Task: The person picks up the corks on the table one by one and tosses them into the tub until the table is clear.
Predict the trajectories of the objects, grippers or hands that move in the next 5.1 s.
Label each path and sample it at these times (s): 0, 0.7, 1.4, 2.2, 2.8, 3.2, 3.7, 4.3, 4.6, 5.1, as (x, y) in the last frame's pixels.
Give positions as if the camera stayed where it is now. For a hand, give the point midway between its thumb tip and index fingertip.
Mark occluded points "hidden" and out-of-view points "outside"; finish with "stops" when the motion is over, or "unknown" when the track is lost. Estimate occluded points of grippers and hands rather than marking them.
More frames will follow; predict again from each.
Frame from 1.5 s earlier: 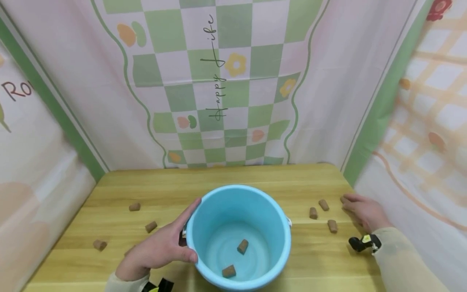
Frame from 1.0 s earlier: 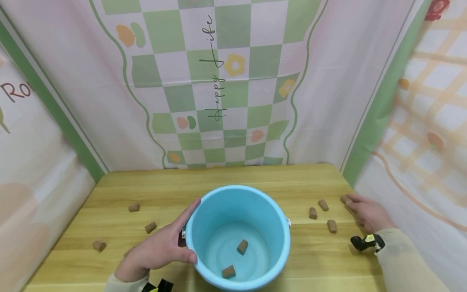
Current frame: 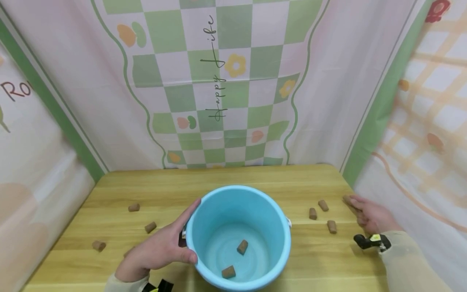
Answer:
brown cork: (347, 199) (349, 196) (326, 174) (300, 177) (285, 191) (281, 200) (276, 205) (213, 264) stops
right hand: (357, 197) (360, 191) (340, 173) (314, 175) (298, 189) (292, 196) (289, 202) (288, 204) (289, 201) (302, 189)

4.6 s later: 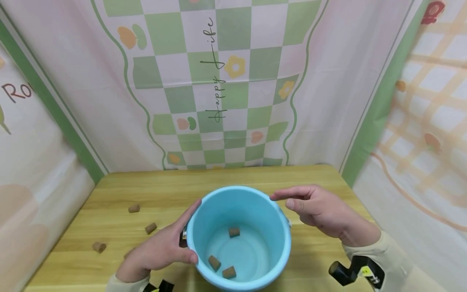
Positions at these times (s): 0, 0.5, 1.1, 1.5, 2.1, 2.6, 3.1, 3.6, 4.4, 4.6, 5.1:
right hand: (289, 200) (302, 189) (327, 171) (337, 172) (350, 186) (348, 200) (348, 211) (345, 218) (341, 219) (340, 220) (338, 221)

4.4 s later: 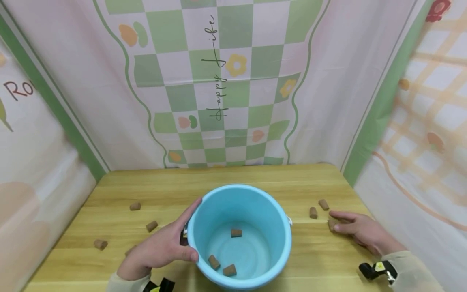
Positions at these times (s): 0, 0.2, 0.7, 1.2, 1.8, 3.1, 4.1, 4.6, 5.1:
brown cork: (332, 225) (332, 224) (331, 223) (332, 221) (332, 220) (333, 194) (309, 185) (294, 192) (288, 201)
right hand: (341, 218) (341, 219) (338, 221) (340, 218) (341, 217) (350, 191) (324, 183) (309, 190) (301, 198)

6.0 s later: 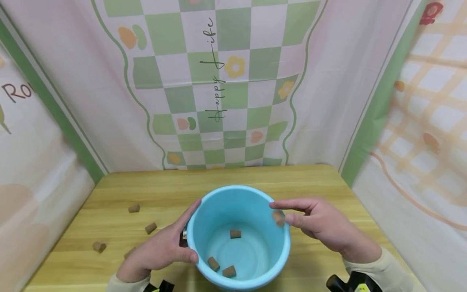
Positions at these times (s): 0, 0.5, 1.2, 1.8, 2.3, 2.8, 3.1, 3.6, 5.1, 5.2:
brown cork: (279, 218) (231, 254) stops
right hand: (290, 211) (294, 209) (298, 203) (311, 192) (327, 187) (336, 187) (341, 187) (350, 196) (334, 199) (334, 199)

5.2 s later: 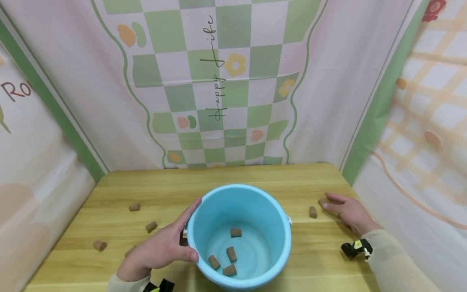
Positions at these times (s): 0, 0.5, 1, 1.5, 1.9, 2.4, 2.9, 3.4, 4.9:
brown cork: (323, 203) (322, 202) (323, 201) (325, 201) (327, 200) (330, 199) (337, 196) (335, 185) (301, 175)
right hand: (334, 198) (332, 199) (332, 197) (335, 197) (339, 198) (343, 197) (348, 195) (348, 181) (314, 174)

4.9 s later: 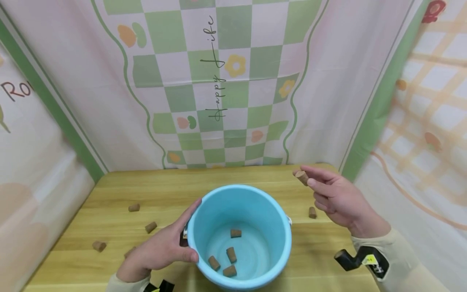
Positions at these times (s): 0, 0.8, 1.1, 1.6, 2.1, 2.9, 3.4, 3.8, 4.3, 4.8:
brown cork: (302, 177) (284, 191) (280, 194) (276, 198) (274, 201) (248, 276) stops
right hand: (314, 175) (292, 189) (289, 193) (286, 196) (284, 199) (286, 200) (298, 191) (311, 182) (330, 182) (340, 190)

